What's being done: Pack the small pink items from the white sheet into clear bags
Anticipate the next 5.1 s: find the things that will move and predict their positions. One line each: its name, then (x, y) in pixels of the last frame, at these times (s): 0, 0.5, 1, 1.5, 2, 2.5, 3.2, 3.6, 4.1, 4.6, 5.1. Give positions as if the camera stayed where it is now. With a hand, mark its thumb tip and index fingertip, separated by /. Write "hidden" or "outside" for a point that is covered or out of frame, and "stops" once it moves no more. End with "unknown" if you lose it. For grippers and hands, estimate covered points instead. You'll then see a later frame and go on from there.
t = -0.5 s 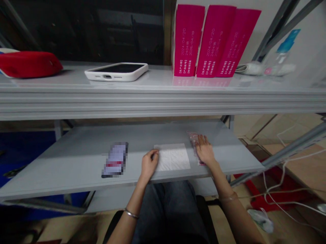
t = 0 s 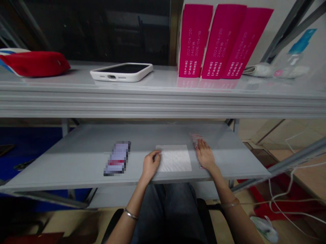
small clear zip bag: hidden hidden hidden hidden hidden hidden (202, 154) (204, 158) (197, 163) (178, 178) (178, 179)
left hand: (160, 155)/(162, 152) (160, 154)/(161, 152) (160, 155)/(161, 152) (160, 154)/(162, 152) (160, 155)/(162, 152) (160, 154)/(162, 152) (157, 153)/(159, 150) (157, 153)/(158, 150) (172, 160)/(173, 156) (177, 172)/(175, 181) (175, 175)/(172, 185)
right hand: (198, 148)/(198, 141) (197, 148)/(198, 141) (197, 149)/(198, 142) (197, 149)/(197, 142) (197, 149)/(197, 142) (197, 149)/(197, 142) (211, 147)/(206, 148) (210, 152)/(213, 151) (202, 161)/(200, 162) (178, 169)/(179, 171) (179, 170)/(178, 171)

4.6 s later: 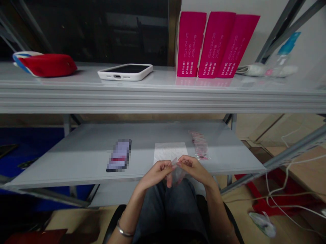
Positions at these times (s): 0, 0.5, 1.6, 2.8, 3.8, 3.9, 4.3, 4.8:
small clear zip bag: (177, 172) (177, 173) (176, 173) (173, 172) (173, 162) (172, 162) (172, 163) (178, 159)
left hand: (177, 167)/(175, 176) (174, 170)/(172, 180) (179, 178)/(174, 186) (174, 172)/(173, 183) (170, 159)/(170, 166) (168, 157)/(167, 163) (168, 162)/(174, 159) (174, 163)/(180, 158)
right hand: (178, 164)/(178, 166) (178, 165)/(177, 167) (173, 176)/(172, 182) (173, 172)/(170, 177) (174, 162)/(175, 169) (174, 163)/(176, 170) (172, 159)/(171, 168) (183, 151)/(177, 153)

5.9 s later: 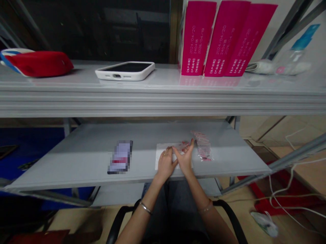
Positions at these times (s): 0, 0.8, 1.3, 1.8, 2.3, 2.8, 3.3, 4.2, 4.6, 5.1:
small clear zip bag: (182, 146) (178, 148) (180, 148) (176, 149) (167, 152) (154, 155) (147, 165) (146, 160) stops
bunch of small pink items: (183, 146) (178, 149) (175, 152) hidden hidden hidden (174, 153) stops
left hand: (177, 159)/(175, 148) (175, 157)/(175, 149) (177, 156)/(175, 146) (173, 154)/(173, 151) (161, 152)/(160, 150) (149, 153)/(149, 149) (144, 168)/(144, 161) (138, 185)/(145, 171) (139, 182)/(145, 170) (140, 181)/(145, 170)
right hand: (174, 148)/(192, 139) (173, 150)/(189, 138) (182, 147)/(194, 139) unknown

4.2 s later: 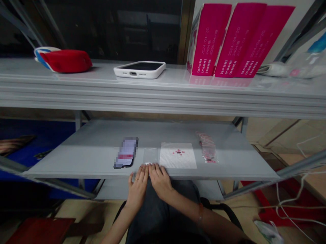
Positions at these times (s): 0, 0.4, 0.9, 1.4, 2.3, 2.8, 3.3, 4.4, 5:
small clear zip bag: (150, 157) (150, 157) (151, 156) (150, 154) (150, 147) stops
small clear zip bag: (210, 155) (210, 155) (210, 155) (210, 155) (210, 155) (210, 155) (210, 152) (213, 151) (185, 166)
left hand: (142, 180)/(149, 167) (143, 178)/(149, 166) (143, 177)/(149, 167) (143, 170)/(149, 160) (146, 162)/(150, 156) (149, 159)/(150, 156) (148, 154)/(150, 153) (174, 157)/(174, 150) (184, 165)/(180, 173)
right hand: (152, 177)/(148, 166) (152, 176)/(148, 166) (152, 175)/(148, 166) (147, 177)/(148, 160) (147, 176)/(148, 154) (146, 177)/(148, 155) (208, 154)/(215, 149) (221, 154)/(219, 151) (190, 167)/(191, 171)

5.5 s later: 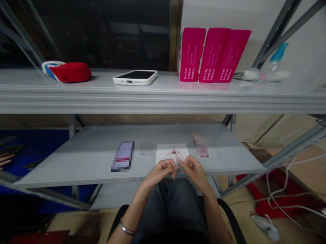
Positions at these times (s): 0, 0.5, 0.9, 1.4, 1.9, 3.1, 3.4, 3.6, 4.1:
small clear zip bag: (177, 165) (176, 170) (175, 169) (174, 168) (173, 168) (172, 163) (179, 163) (181, 161) (181, 156)
left hand: (177, 167)/(175, 173) (178, 172)/(177, 179) (178, 168)/(175, 177) (176, 167)/(174, 177) (175, 165)/(176, 173) (170, 166)/(175, 158) (174, 168)/(179, 161) (176, 170)/(181, 164) (172, 161)/(171, 150)
right hand: (180, 163)/(183, 167) (175, 166)/(174, 178) (176, 166)/(174, 176) (175, 167)/(174, 179) (172, 163)/(172, 175) (175, 162)/(172, 168) (182, 158)/(174, 161) (182, 159)/(176, 160) (187, 154)/(191, 151)

